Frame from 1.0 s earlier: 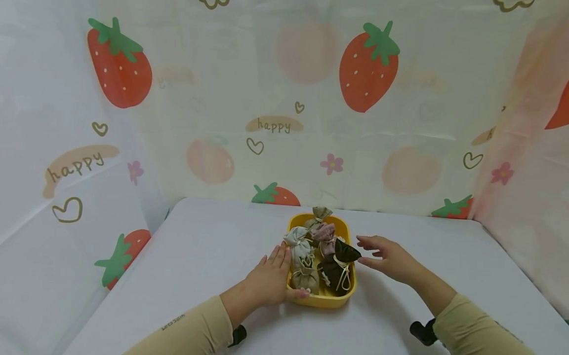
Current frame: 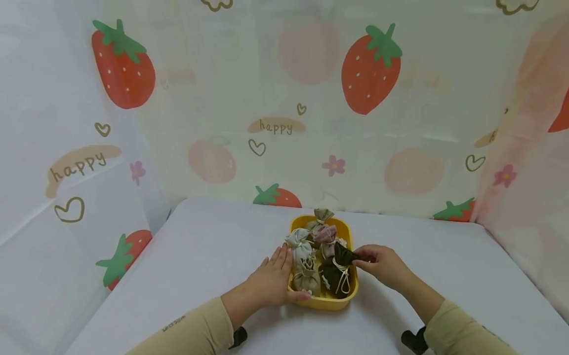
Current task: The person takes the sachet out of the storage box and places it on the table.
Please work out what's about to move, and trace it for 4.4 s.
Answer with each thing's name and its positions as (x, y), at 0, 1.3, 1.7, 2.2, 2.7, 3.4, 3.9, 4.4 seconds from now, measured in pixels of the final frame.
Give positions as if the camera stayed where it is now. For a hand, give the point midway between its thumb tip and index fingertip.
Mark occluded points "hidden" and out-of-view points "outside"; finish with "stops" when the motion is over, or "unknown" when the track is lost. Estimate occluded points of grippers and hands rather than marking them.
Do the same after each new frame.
dark brown sachet: (338, 270) (341, 266) (343, 261) (355, 249) (369, 241) (379, 246) (380, 252) (383, 252)
right hand: (343, 255) (345, 248) (348, 241) (360, 229) (373, 221) (380, 227) (382, 233) (386, 233)

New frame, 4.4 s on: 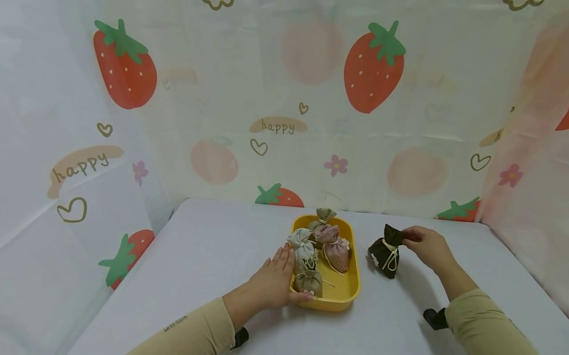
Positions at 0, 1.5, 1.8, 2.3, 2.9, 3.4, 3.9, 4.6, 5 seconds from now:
dark brown sachet: (386, 252) (398, 255) stops
khaki sachet with white flower: (309, 281) (309, 281) (309, 281) (309, 281) (309, 281) (309, 281) (307, 281) (314, 280) (321, 271)
right hand: (389, 233) (382, 222) (366, 222) (334, 231) (310, 251) (308, 263) (309, 265) (314, 257) (322, 246)

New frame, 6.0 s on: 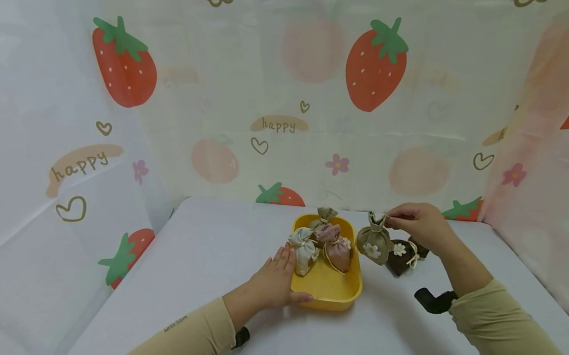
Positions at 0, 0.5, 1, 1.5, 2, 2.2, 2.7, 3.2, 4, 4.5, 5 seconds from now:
khaki sachet with white flower: (374, 242) (379, 248) (379, 260) (382, 260) (382, 260) (382, 260) (377, 261) stops
right hand: (373, 217) (379, 225) (377, 237) (389, 246) (388, 247) (388, 241) (383, 220) (351, 214) (326, 218) (325, 224) (324, 234)

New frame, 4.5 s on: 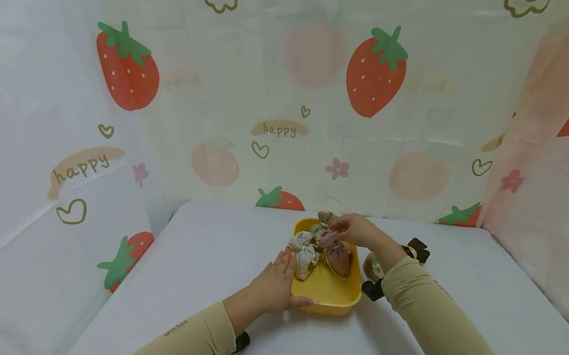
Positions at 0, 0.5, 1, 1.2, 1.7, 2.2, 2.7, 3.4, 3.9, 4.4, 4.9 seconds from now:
pink sachet: (336, 254) (336, 256) (338, 256) (338, 255) (341, 248) (352, 244) (379, 246) (428, 254) (439, 263) (434, 269) (431, 272)
right hand: (325, 228) (324, 238) (332, 234) (334, 233) (338, 226) (350, 223) (378, 222) (426, 231) (437, 242) (433, 247) (427, 250)

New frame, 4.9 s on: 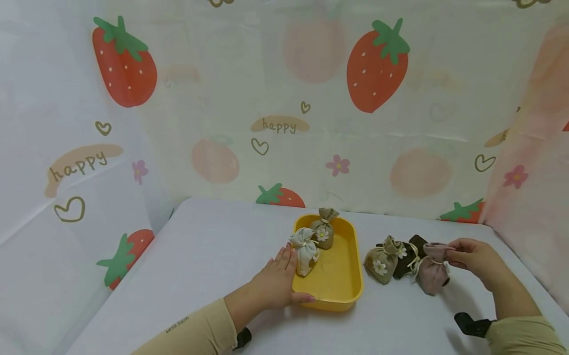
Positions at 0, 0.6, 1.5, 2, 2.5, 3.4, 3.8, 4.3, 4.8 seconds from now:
right hand: (428, 247) (426, 240) (398, 215) (358, 208) (326, 210) (297, 225) (300, 227) (302, 231) (307, 228)

